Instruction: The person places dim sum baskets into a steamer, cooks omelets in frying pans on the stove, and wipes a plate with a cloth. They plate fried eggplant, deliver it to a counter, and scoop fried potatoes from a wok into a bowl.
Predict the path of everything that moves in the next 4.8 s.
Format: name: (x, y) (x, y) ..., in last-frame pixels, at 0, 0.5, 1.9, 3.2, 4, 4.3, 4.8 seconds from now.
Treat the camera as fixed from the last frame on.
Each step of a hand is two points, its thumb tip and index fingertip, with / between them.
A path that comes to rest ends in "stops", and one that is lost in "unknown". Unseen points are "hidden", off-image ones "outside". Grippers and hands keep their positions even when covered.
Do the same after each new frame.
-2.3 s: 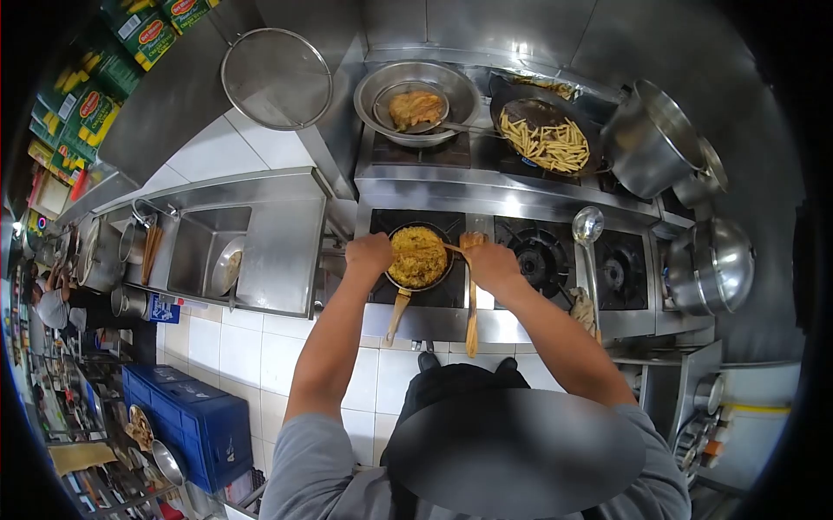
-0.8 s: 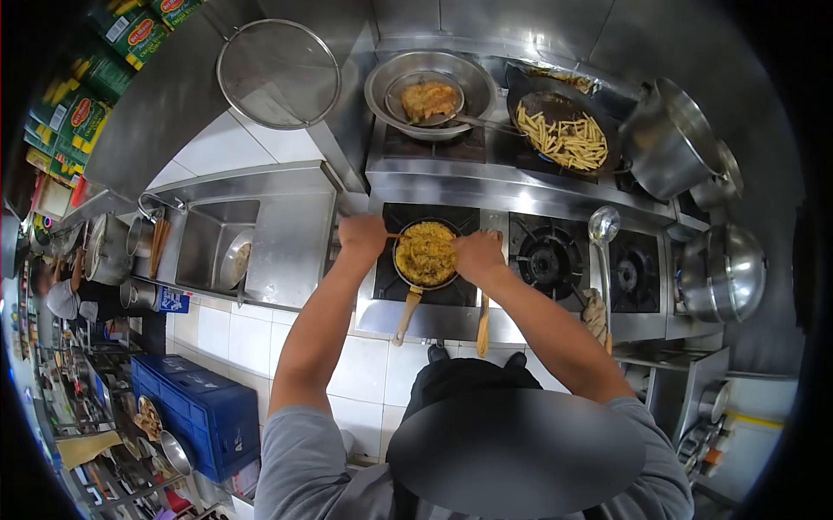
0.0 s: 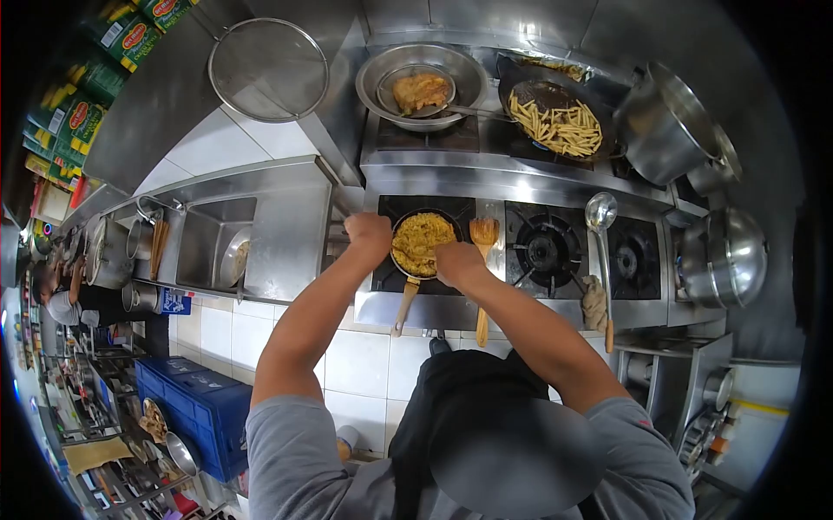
wooden chopstick: (389, 235) (390, 241) (396, 231) (388, 240) (385, 250) (429, 284) (421, 285)
wooden chopstick: (446, 245) (445, 254) (464, 230) (444, 246) (485, 248) (526, 276) (550, 309)
left hand: (378, 229)/(373, 224) (374, 231)/(370, 230) (386, 226)/(382, 224) (371, 232)/(368, 232) (378, 261)/(372, 260) (412, 306)/(400, 306) (406, 307)/(396, 309)
right hand: (447, 258)/(446, 257) (466, 261)/(464, 257) (486, 243)/(478, 233) (460, 254)/(460, 253) (515, 259)/(507, 251) (552, 296)/(546, 289) (569, 330)/(563, 324)

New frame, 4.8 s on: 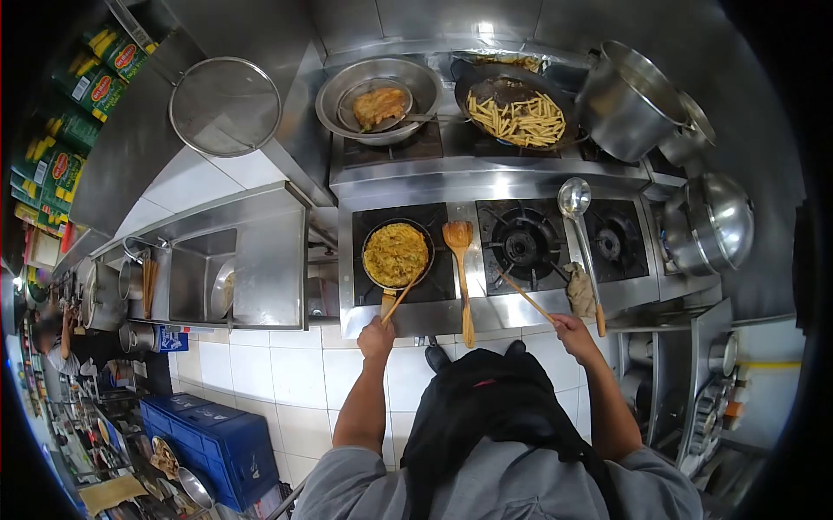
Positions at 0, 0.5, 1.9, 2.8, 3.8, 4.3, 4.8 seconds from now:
wooden chopstick: (402, 295) (395, 302) (601, 356) (589, 369) (607, 299) (646, 338) (661, 322)
wooden chopstick: (531, 302) (526, 299) (589, 336) (584, 339) (611, 306) (654, 310) (664, 318)
steel ladle with wooden handle: (582, 242) (582, 242) (582, 242) (582, 242) (582, 242) (584, 245) (514, 113)
left hand: (389, 318)/(381, 322) (393, 323)/(380, 326) (371, 304)/(361, 305) (366, 304)/(359, 304) (510, 308)/(508, 302) (603, 286)/(600, 282) (554, 137)/(551, 141)
right hand: (554, 319)/(547, 315) (544, 318)/(541, 319) (589, 346)/(587, 362) (583, 357)/(581, 372) (594, 324)/(600, 329) (638, 331)/(626, 346) (654, 337)/(649, 352)

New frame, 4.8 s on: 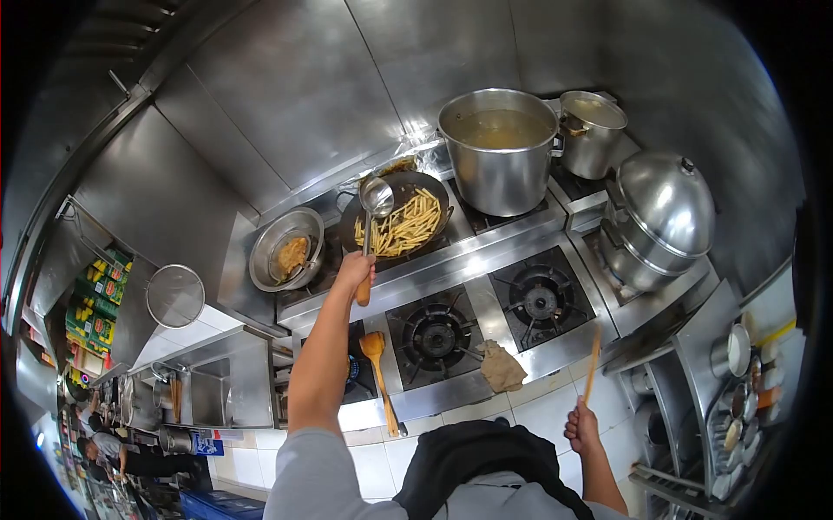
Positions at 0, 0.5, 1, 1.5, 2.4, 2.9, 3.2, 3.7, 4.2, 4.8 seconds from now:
wooden chopstick: (590, 374) (606, 417) (594, 410) (551, 471) (523, 461) (563, 364) (558, 338) (600, 380) (602, 431) (555, 460)
wooden chopstick: (592, 369) (608, 413) (595, 406) (551, 467) (522, 456) (562, 360) (558, 334) (600, 377) (604, 429) (556, 457)
steel ladle with wooden handle: (368, 234) (366, 232) (356, 246) (299, 384) (284, 403) (289, 419) (344, 361) (362, 232) (353, 241) (297, 398)
left hand: (374, 254)/(373, 259) (373, 245)/(373, 250) (350, 263)/(354, 267) (275, 414)/(288, 412) (286, 441)/(285, 430) (312, 464)/(298, 451) (345, 416)/(349, 402) (369, 250)/(369, 250) (360, 257)/(358, 260) (282, 422)/(284, 424)
right hand: (581, 394)/(579, 412) (595, 432)/(593, 446) (586, 425)/(585, 439) (550, 480)/(550, 491) (528, 475)/(528, 486) (561, 387)/(565, 402) (559, 367)/(561, 383) (588, 404)/(586, 419) (590, 444)/(584, 456) (555, 475)/(552, 487)

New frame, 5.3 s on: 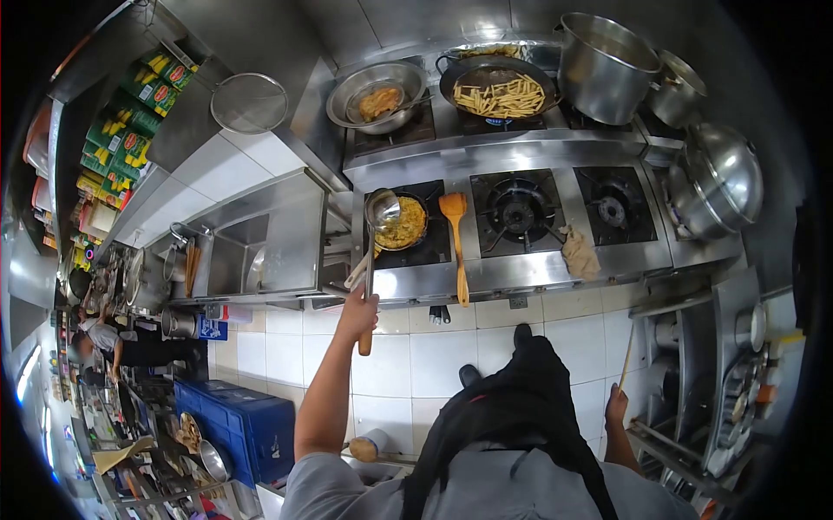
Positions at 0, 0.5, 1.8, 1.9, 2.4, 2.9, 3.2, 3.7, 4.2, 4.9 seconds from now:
wooden chopstick: (625, 361) (583, 227) (559, 274) (559, 274) hidden hidden hidden hidden hidden hidden
wooden chopstick: (626, 357) (588, 225) (561, 274) (561, 274) hidden hidden hidden hidden hidden hidden
steel ladle with wooden handle: (371, 261) (473, 224) (483, 259) (483, 259) hidden hidden hidden hidden hidden hidden
left hand: (377, 296)/(371, 284) (486, 264)/(476, 256) (501, 485)/(507, 482) (469, 497)/(477, 494) (406, 515)/(402, 514) outside outside outside outside outside
right hand: (615, 381)/(610, 396) (593, 258)/(596, 260) (453, 438)/(455, 435) (422, 438)/(425, 434) (369, 482)/(365, 489) (372, 496)/(370, 498) (372, 495)/(371, 498) (373, 495)/(368, 499) (374, 496)/(369, 500) (375, 487)/(377, 486)

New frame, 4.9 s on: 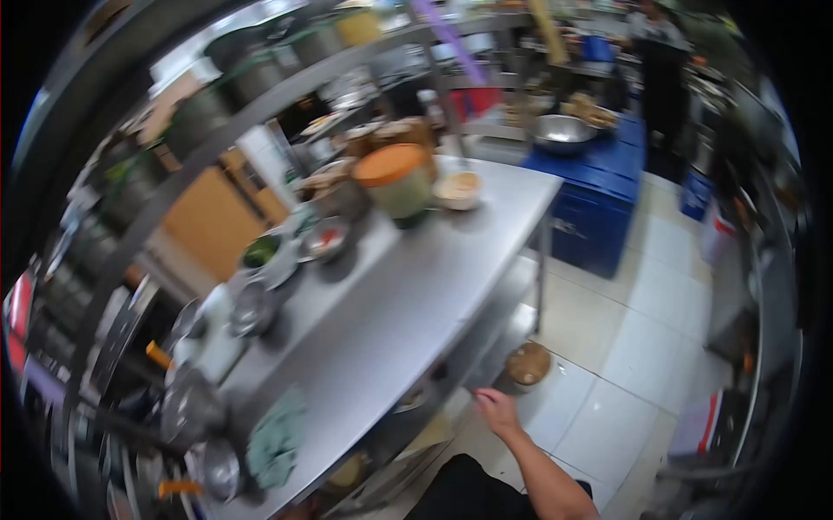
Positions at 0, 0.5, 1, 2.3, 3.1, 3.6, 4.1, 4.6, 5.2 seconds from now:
white plate: hidden outside outside (38, 381) hidden (35, 358) (43, 389) (40, 402) (35, 390)
left hand: (308, 461)/(301, 452) outside (84, 472)/(88, 472) (34, 365)/(33, 360) (30, 363)/(33, 358) (40, 377)/(43, 374) (38, 394)/(43, 392) unknown
right hand: (478, 395)/(477, 397) outside (104, 514)/(117, 497) (32, 369)/(28, 359) unknown

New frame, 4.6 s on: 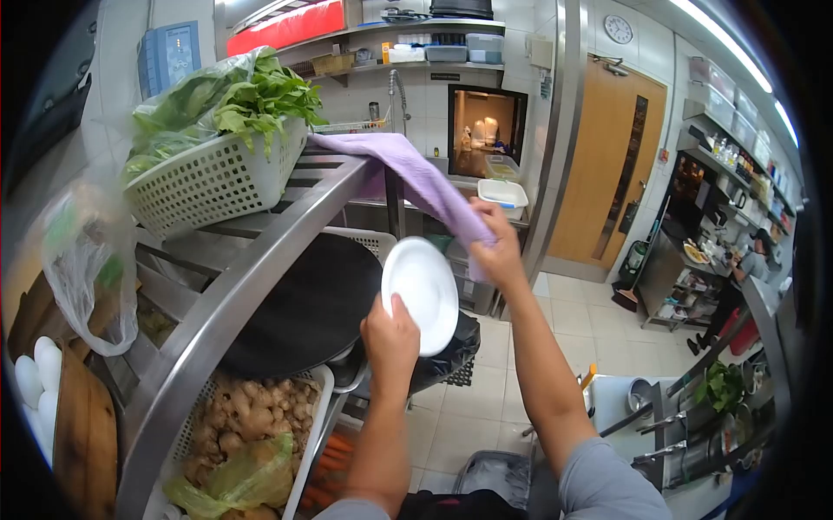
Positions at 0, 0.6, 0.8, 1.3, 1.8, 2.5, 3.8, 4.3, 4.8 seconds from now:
white plate: (420, 296) (417, 255) (489, 391) hidden hidden hidden hidden hidden hidden
purple cloth: (427, 183) (397, 152) (397, 152) hidden hidden hidden hidden hidden hidden
left hand: (397, 288)/(398, 294) (399, 298)/(381, 292) (459, 371)/(460, 354) unknown
right hand: (466, 236)/(460, 218) (508, 241)/(518, 229) (631, 393)/(590, 373) unknown

